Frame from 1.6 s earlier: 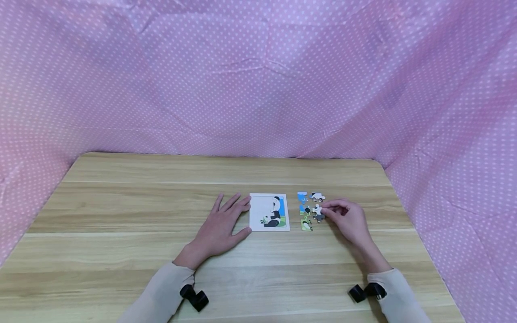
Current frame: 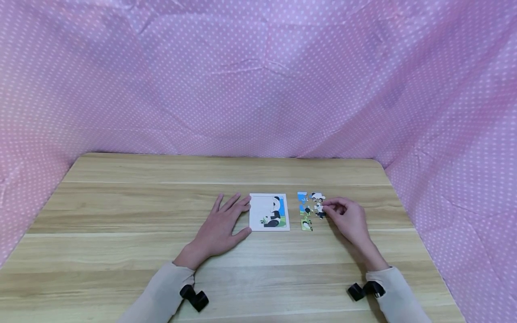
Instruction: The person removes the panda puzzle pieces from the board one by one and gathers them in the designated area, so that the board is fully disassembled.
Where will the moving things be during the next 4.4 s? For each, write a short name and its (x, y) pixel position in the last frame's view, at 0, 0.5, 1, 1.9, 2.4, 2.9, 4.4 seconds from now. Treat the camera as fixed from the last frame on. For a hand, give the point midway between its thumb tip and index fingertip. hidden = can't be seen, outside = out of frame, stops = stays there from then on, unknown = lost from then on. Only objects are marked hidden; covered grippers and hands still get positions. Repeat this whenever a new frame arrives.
right hand: (323, 208) (321, 207) (310, 208) (291, 214) (280, 218) (274, 220) (270, 223)

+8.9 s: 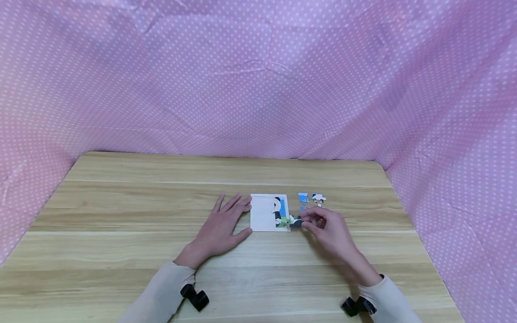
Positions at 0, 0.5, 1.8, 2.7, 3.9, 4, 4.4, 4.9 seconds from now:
panda cub with bamboo puzzle piece: (293, 222) (306, 225) (323, 226) (324, 227) (321, 228) (321, 228) (321, 228) hidden
right hand: (300, 223) (313, 226) (329, 229) (330, 229) (327, 222) (325, 222) (318, 218) (305, 212)

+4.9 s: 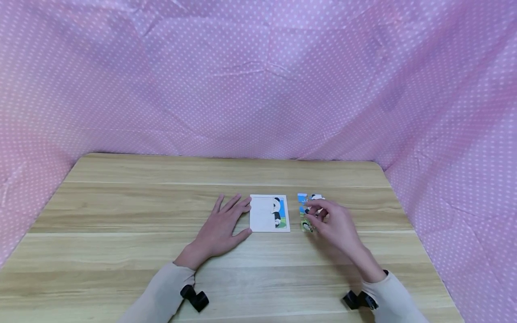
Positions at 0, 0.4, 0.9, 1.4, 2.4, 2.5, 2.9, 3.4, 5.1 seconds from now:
right hand: (305, 213) (292, 212) (284, 210) (280, 207) (278, 208) (278, 208) (278, 208) (279, 208) (280, 203)

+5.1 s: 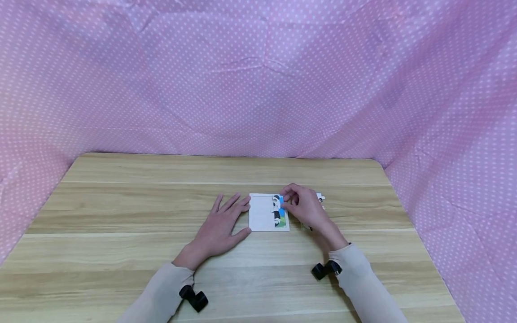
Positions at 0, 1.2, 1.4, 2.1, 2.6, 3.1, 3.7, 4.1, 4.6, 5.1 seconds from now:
panda head and blue corner puzzle piece: (278, 201) (279, 199) (281, 198) (298, 197) (309, 198) (320, 195) (330, 196) (333, 196) stops
right hand: (279, 202) (281, 200) (283, 199) (300, 199) (312, 199) (324, 197) (334, 197) (338, 198) stops

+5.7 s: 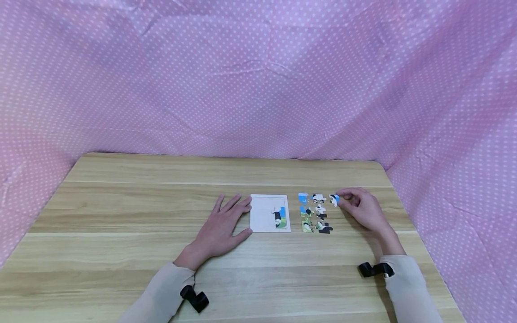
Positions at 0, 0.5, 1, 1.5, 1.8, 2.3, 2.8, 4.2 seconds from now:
right hand: (338, 200) (337, 196) (325, 196) (308, 201) (299, 206) (286, 215) (282, 216) (281, 217)

